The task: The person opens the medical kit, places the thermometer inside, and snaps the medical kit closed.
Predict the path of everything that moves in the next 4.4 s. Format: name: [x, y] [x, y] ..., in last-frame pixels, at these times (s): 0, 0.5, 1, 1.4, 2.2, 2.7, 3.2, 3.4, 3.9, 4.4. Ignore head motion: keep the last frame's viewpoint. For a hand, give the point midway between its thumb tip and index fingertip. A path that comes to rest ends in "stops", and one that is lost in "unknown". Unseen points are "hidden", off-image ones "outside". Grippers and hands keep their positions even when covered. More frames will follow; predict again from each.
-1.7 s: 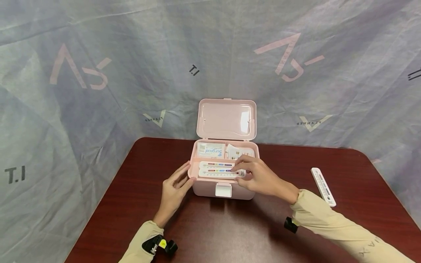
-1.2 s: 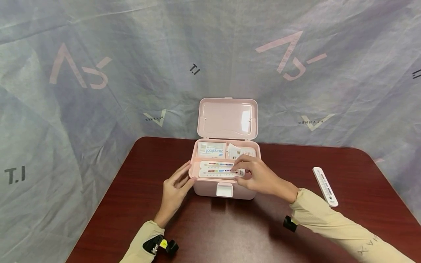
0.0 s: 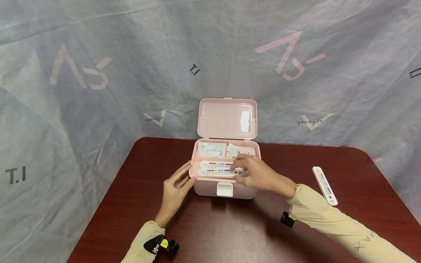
right hand: [233, 176] [233, 175] [234, 176] [235, 176] [235, 177] [235, 175] [238, 173] [240, 172] [245, 171] [251, 170]

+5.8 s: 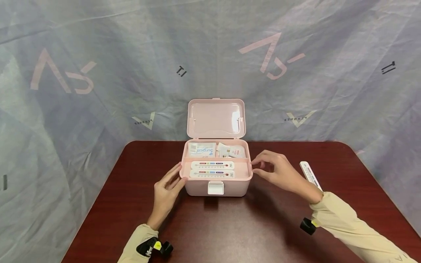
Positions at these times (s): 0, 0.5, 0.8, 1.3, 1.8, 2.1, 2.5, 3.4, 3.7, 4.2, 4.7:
right hand: [254, 168] [259, 169] [265, 170] [269, 172] [271, 173] [272, 173] [274, 175] [278, 177] [279, 177] [282, 178] [285, 180]

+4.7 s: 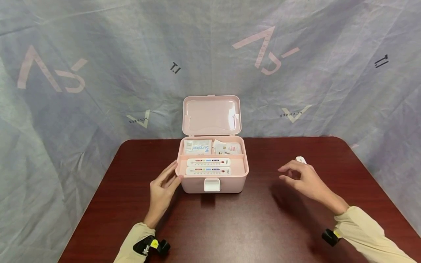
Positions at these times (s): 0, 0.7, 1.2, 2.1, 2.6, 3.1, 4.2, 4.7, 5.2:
white thermometer case: [301, 160] [301, 160] [301, 160] [301, 160] [301, 160] [301, 160] [307, 176] [304, 173] [297, 169]
right hand: [281, 175] [286, 176] [289, 177] [293, 178] [298, 179] [304, 180] [311, 183] stops

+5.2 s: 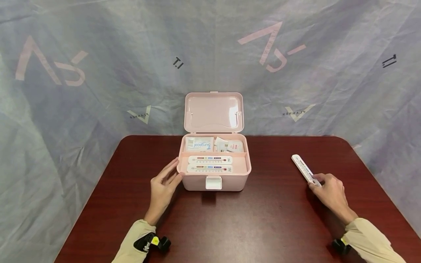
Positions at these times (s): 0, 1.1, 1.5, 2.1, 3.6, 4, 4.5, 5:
white thermometer case: [306, 170] [300, 168] [298, 168] [293, 167] [282, 165] [281, 164] [279, 163] [274, 163]
right hand: [313, 181] [310, 178] [307, 178] [304, 177] [295, 176] [294, 175] [292, 174] [288, 173]

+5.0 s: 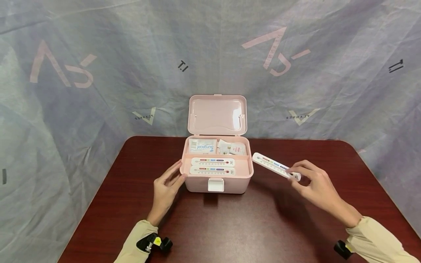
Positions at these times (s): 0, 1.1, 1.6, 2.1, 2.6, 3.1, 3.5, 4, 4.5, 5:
white thermometer case: [276, 167] [261, 167] [255, 166] [250, 165] [244, 165] [232, 166] [229, 165] [223, 164] [218, 164] [215, 165]
right hand: [291, 177] [275, 176] [269, 175] [265, 174] [257, 172] [247, 171] [243, 170] [237, 169] [232, 169] [228, 169]

